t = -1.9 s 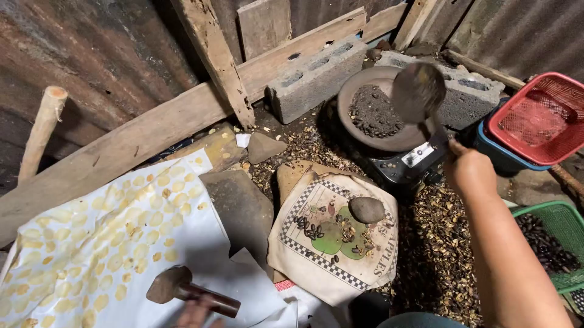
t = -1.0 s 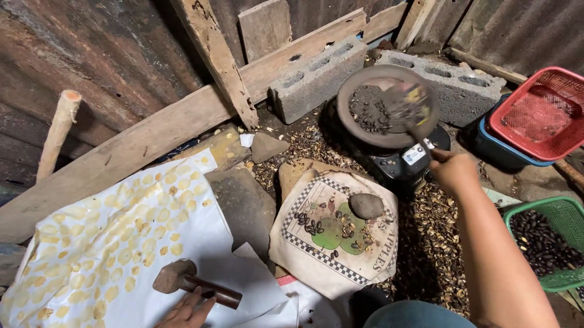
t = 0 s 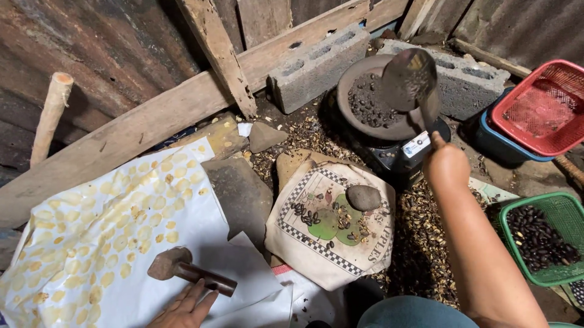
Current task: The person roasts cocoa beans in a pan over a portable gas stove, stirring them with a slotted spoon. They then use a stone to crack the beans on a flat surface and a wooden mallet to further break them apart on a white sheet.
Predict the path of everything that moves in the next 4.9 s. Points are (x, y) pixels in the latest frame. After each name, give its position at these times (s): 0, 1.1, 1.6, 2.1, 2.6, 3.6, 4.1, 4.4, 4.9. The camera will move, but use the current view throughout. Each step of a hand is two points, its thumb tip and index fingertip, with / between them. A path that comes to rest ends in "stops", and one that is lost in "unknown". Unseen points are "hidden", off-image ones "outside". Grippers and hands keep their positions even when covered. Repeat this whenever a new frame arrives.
slotted metal spoon with wooden handle: (416, 95) (381, 110) stops
round grey pounding stone: (363, 198) (363, 198) (355, 209) (362, 214) (353, 208) (341, 208) (345, 204) (350, 212) (353, 207)
left hand: (200, 315)/(213, 295) (317, 223)/(316, 204) (334, 217)/(331, 210) (324, 217)/(325, 202) (332, 218)/(330, 206) (328, 218)/(321, 199) (322, 213)/(322, 207) (328, 213)/(325, 208) (319, 213)/(318, 204)
right hand: (435, 150)/(435, 138) (377, 226)/(380, 217) (354, 218)/(355, 197) (353, 216)/(361, 202) (347, 216)/(350, 196) (338, 215)/(339, 197) (340, 212)/(344, 197) (346, 221)/(347, 204) (344, 212)/(350, 196)

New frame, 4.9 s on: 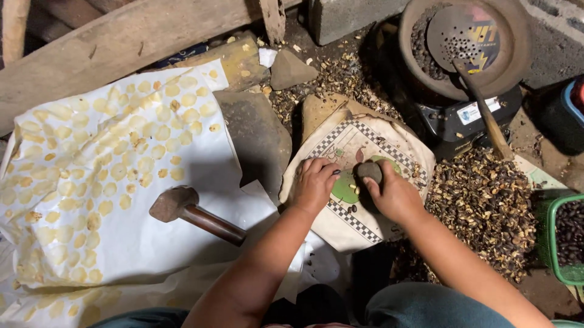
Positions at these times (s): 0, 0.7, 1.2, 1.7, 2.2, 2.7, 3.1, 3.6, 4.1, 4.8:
round grey pounding stone: (370, 172) (351, 169) (351, 168) (345, 176) (346, 172) (348, 168) (358, 166) (338, 170) (349, 161) (348, 156)
left hand: (338, 177)/(339, 168) (339, 178)/(338, 160) (330, 176)/(332, 168) (332, 180)/(328, 161) (328, 176)/(334, 168) (333, 175)/(335, 159) (330, 173)/(332, 164) (324, 172)/(326, 162) (323, 170)/(325, 164) (328, 175)/(327, 170)
right hand: (368, 182)/(377, 165) (354, 185)/(356, 162) (356, 185)/(361, 166) (351, 191)/(350, 168) (355, 190)/(355, 165) (353, 181)/(357, 157) (359, 179)/(366, 161) (342, 186)/(340, 160) (351, 171)/(359, 157) (344, 164)/(359, 148)

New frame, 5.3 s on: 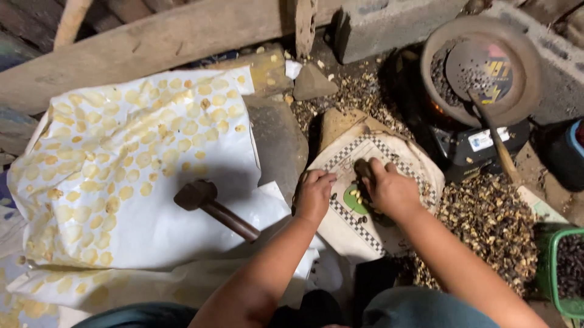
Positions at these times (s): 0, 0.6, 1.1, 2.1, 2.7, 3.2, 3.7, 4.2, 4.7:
round grey pounding stone: (365, 169) (362, 177) (343, 179) (346, 168) (335, 186) (354, 191) (414, 183) stops
left hand: (331, 185)/(335, 178) (340, 187)/(337, 179) (328, 183)/(328, 178) (349, 213)/(320, 168) (331, 213)/(317, 182) (335, 217)/(322, 187) (334, 186)/(334, 180) (326, 194)/(322, 195) (338, 222)/(340, 225)
right hand: (367, 183)/(373, 163) (362, 186)/(371, 172) (349, 193)/(351, 171) (348, 179)/(355, 164) (343, 200)/(345, 179) (357, 202)/(360, 184) (380, 210)/(379, 205) (401, 202)/(400, 201) (390, 217)/(390, 212)

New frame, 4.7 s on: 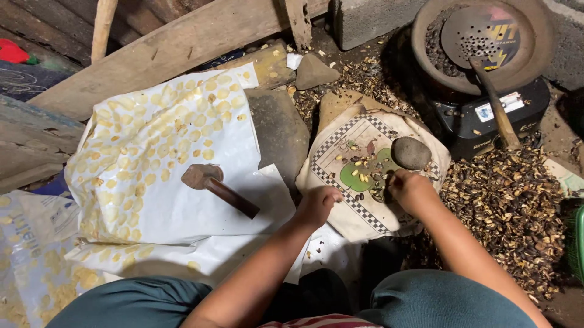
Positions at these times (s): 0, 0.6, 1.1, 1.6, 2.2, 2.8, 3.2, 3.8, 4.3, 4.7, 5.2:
brown mallet: (214, 186) (214, 186) (214, 186) (214, 186) (214, 186) (214, 186) (214, 186) (214, 186) (214, 186) (214, 186) (247, 145)
handful of pale shelled kernels: (361, 174) (361, 174) (361, 174) hidden hidden hidden (337, 182) (338, 179) (332, 182) (191, 124) hidden
left hand: (338, 195)/(341, 198) (316, 180)/(322, 177) (323, 185)/(325, 178) (341, 168)/(345, 164) (352, 155)/(355, 152) (349, 178)/(344, 173) (339, 171)/(341, 171) (334, 164)/(338, 172) (341, 172)/(339, 175) (186, 107)/(206, 111) (261, 138)/(259, 133)
right hand: (393, 190)/(394, 186) (379, 192)/(383, 184) (389, 173)/(386, 172) (367, 193)/(366, 179) (361, 171)/(358, 165) (373, 175)/(371, 172) (361, 173)/(361, 170) (374, 181)/(375, 172) (441, 74)/(451, 62) (274, 183)/(276, 169) (278, 154)/(298, 150)

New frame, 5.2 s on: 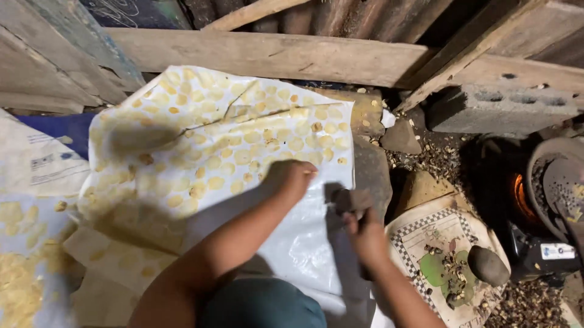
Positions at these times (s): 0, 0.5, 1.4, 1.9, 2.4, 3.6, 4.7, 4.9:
brown mallet: (353, 211) (361, 177) (436, 158) (480, 169) (366, 175) (415, 151) (354, 164) (378, 145)
left hand: (314, 176)/(316, 170) (322, 173)/(323, 168) (352, 204)/(350, 199) (343, 193)/(351, 185) (327, 174)/(325, 173) (333, 158)/(335, 140) (313, 170)/(316, 167) (332, 166)/(337, 157)
right hand: (344, 213)/(361, 216) (359, 184)/(367, 192) (425, 169)/(434, 173) (474, 187)/(479, 185) (358, 184)/(377, 187) (396, 159)/(392, 175) (358, 175)/(373, 173) (380, 164)/(393, 169)

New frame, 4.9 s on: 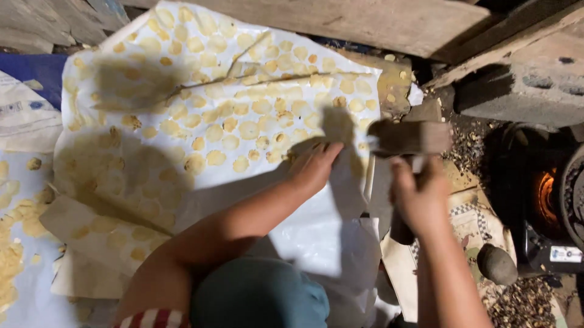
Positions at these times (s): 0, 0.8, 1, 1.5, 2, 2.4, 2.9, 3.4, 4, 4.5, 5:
brown mallet: (409, 150) (382, 153) (372, 170) (404, 161) (351, 167) (478, 176) (351, 171) (391, 160) (461, 163) (339, 152) (348, 184)
left hand: (333, 161)/(339, 153) (301, 169)/(302, 162) (301, 174)/(299, 169) (331, 162)/(324, 157) (321, 194)/(316, 185) (334, 168)/(343, 155) (305, 174)/(304, 153) (298, 167)/(299, 163) (314, 164)/(309, 159) (296, 169)/(290, 148) (293, 150)/(288, 127)
right hand: (389, 168)/(402, 174) (368, 165)/(386, 161) (360, 175)/(378, 178) (385, 173)/(393, 178) (344, 182)/(363, 182) (446, 193)/(453, 188) (343, 187)/(363, 186) (364, 173)/(381, 171) (419, 189)/(405, 195) (335, 167)/(353, 168) (338, 203)/(356, 205)

